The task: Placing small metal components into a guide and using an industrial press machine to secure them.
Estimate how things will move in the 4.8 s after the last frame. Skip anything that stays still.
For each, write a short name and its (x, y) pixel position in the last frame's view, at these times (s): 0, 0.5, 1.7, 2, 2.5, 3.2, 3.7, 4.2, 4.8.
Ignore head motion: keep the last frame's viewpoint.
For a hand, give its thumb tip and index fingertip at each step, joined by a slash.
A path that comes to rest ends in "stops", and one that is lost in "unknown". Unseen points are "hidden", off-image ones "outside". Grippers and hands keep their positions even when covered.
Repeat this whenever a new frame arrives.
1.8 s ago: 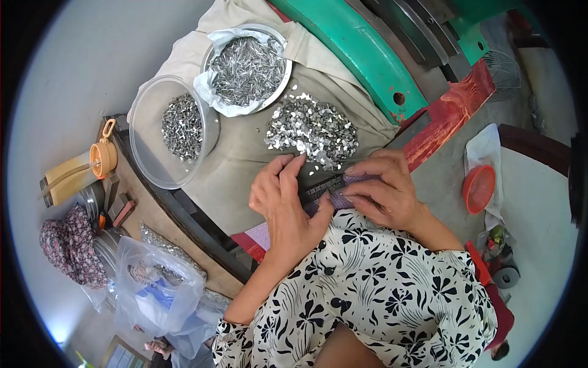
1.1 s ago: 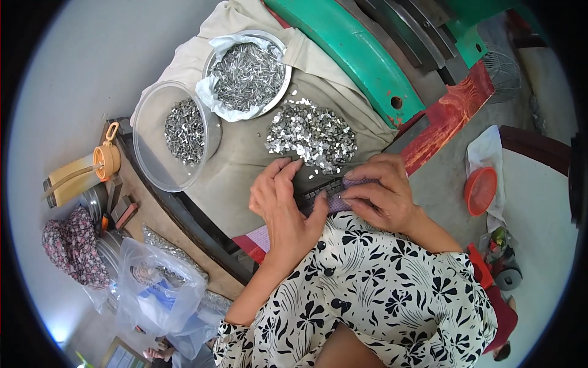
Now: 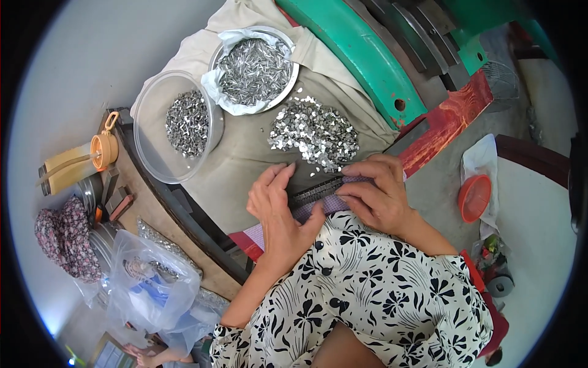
left hand: (315, 204)/(289, 164) (284, 219)/(246, 195) (279, 217)/(242, 193) (278, 216)/(241, 192) (276, 216)/(240, 191) (289, 218)/(274, 202) (289, 218)/(275, 203) (289, 218)/(277, 204) (269, 214)/(263, 208)
right hand: (345, 197)/(344, 189) (347, 195)/(340, 185) (351, 180)/(350, 175) (351, 189)/(347, 183) (351, 184)/(346, 177) (345, 154)/(342, 144) (337, 179)/(336, 170) (347, 185)/(342, 175) (414, 154)/(414, 131)

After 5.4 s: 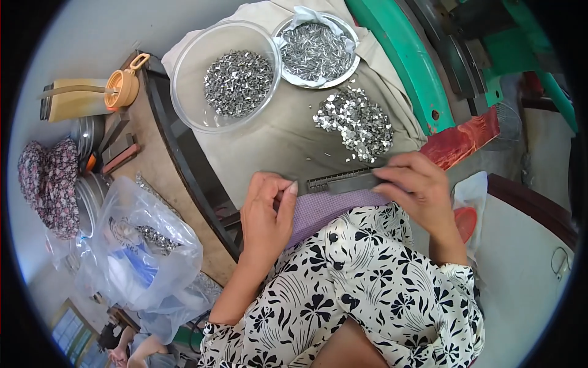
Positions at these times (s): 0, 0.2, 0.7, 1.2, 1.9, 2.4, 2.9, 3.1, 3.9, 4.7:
slotted dark metal guide bar: (337, 178) (333, 179) (333, 178) (334, 188) (336, 187) (477, 103) (477, 100) (483, 112) (322, 190) (332, 185)
flat gray metal cover strip: (358, 183) (333, 186) (333, 184) (334, 181) (339, 181) (486, 100) (488, 98) (494, 110) (322, 186) (329, 183)
left hand: (292, 186)/(288, 189) (299, 186)/(292, 189) (307, 193)/(299, 195) (310, 200)/(302, 191) (303, 203)/(303, 184) (442, 85)/(454, 73) (451, 72)/(463, 63) (457, 83)/(470, 74) (293, 203)/(293, 186) (308, 198)/(307, 180)
right hand: (382, 190)/(383, 171) (357, 190)/(355, 173) (360, 192)/(359, 175) (369, 190)/(372, 172) (364, 191)/(365, 172) (487, 130)/(498, 118) (482, 127)/(492, 118) (486, 139)/(496, 129) (353, 192)/(353, 175) (348, 189)/(346, 169)

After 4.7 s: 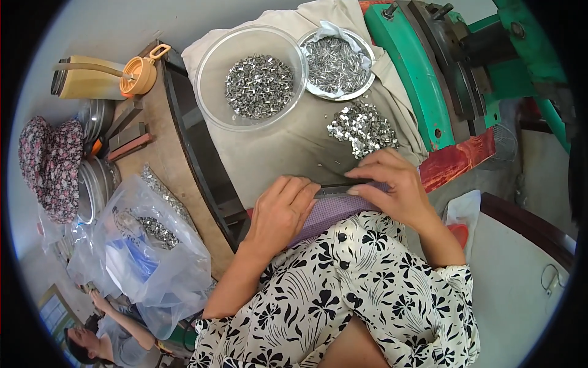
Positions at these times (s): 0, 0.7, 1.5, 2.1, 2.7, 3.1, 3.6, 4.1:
slotted dark metal guide bar: (338, 192) (329, 195) (321, 192) (308, 193) (335, 193) (384, 172) (479, 126) (477, 141)
flat gray metal cover strip: (338, 190) (329, 191) (320, 190) (306, 190) (337, 190) (385, 170) (480, 124) (478, 140)
left hand: (313, 203)/(315, 186) (314, 200)/(304, 169) (313, 198)/(298, 168) (311, 197)/(296, 165) (299, 201)/(304, 186) (349, 173)/(363, 158) (466, 99)/(477, 95) (470, 112)/(473, 110)
right hand: (353, 197)/(353, 178) (333, 183)/(333, 175) (327, 186)/(327, 180) (322, 195)/(315, 185) (359, 198)/(362, 187) (403, 188)/(410, 174) (478, 148)/(489, 140) (471, 159)/(481, 151)

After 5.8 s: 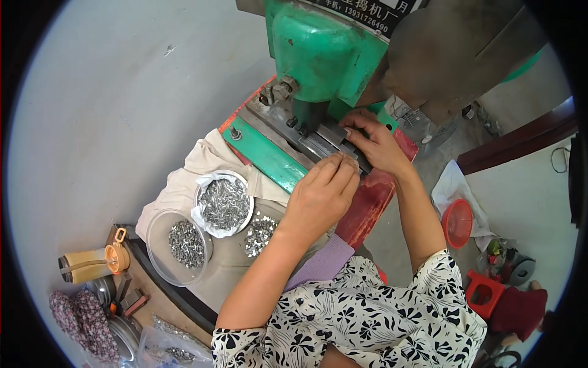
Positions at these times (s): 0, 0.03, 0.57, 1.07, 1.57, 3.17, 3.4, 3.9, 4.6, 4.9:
slotted dark metal guide bar: (326, 155) (326, 155) (326, 150) (328, 157) (329, 155) (314, 145) (312, 144) (310, 145) (317, 156) (317, 158)
flat gray metal cover strip: (327, 150) (327, 150) (327, 147) (331, 154) (331, 151) (315, 142) (313, 141) (312, 142) (320, 153) (320, 154)
green press handwheel: (524, 67) (524, 67) (524, 67) (524, 67) (528, 67) hidden hidden hidden hidden (495, 66)
left hand: (346, 186)/(354, 163) (346, 186)/(354, 163) (342, 189)/(350, 163) (352, 186)/(292, 133) (355, 177)/(291, 132) (324, 151)/(283, 115) (326, 150)/(285, 113) (325, 152)/(283, 115) (329, 175)/(292, 136) (327, 178)/(292, 139)
right hand: (343, 133)/(338, 126) (342, 132)/(337, 125) (345, 125)/(341, 121) (492, 109)/(490, 98) (516, 65)/(500, 51) (528, 50)/(516, 38) unknown

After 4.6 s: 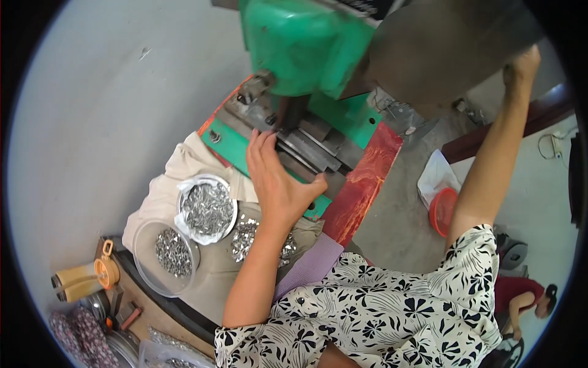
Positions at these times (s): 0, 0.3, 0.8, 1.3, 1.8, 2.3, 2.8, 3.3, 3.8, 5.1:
slotted dark metal guide bar: (300, 155) (300, 156) (302, 156) (308, 154) (326, 157) (304, 224) (137, 241) (261, 261) (277, 290) (275, 285)
flat gray metal cover strip: (302, 151) (304, 152) (306, 152) (310, 150) (329, 151) (304, 220) (151, 242) (325, 222) (352, 203) hidden
green press handwheel: hidden (481, 57) (495, 50) hidden hidden hidden hidden hidden hidden hidden
left hand: (312, 173)/(273, 135) (311, 176)/(273, 138) (314, 185)/(275, 143) (333, 209)/(319, 179) (323, 222)/(318, 205) (267, 237)/(270, 219) (139, 261)/(131, 244) (239, 269)/(244, 269) (268, 294)/(267, 286) outside
right hand: (511, 20)/(509, 15) (506, 33)/(493, 28) (340, 123)/(340, 118) (349, 120)/(347, 109) (363, 159)/(370, 154) (322, 223)/(321, 206) (154, 239)/(141, 217) (332, 205)/(331, 203) (365, 188)/(365, 184) (357, 167)/(356, 161)

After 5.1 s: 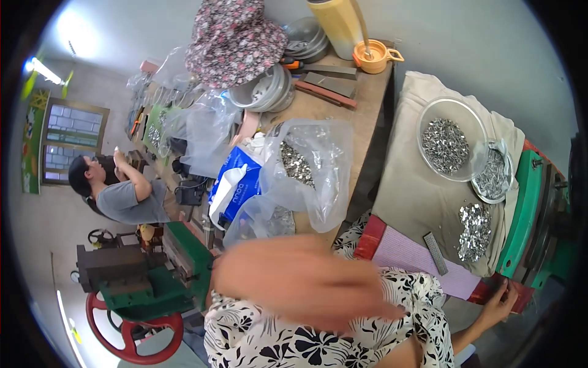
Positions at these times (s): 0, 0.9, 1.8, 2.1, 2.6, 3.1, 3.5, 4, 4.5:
slotted dark metal guide bar: (435, 253) (435, 253) (435, 253) (435, 253) (435, 253) (441, 267) (428, 251) (437, 260) (437, 260)
blue and white tissue pack: (235, 189) (233, 185) (190, 99) (196, 100) (212, 101) hidden hidden hidden hidden
left hand: (342, 324)/(384, 307) (199, 192)/(202, 188) (180, 110)/(182, 111) (185, 116)/(185, 116) (152, 14)/(156, 16) (506, 222)/(511, 220) (467, 221)/(469, 218) (422, 228)/(427, 222) (422, 227)/(428, 222)
right hand: (506, 284)/(509, 281) (501, 278)/(504, 275) (500, 281)/(502, 279) (499, 283)/(501, 281) (496, 291)/(498, 290) (445, 275)/(453, 269) (425, 270)/(435, 261) (449, 255)/(450, 246) (451, 238)/(454, 233)

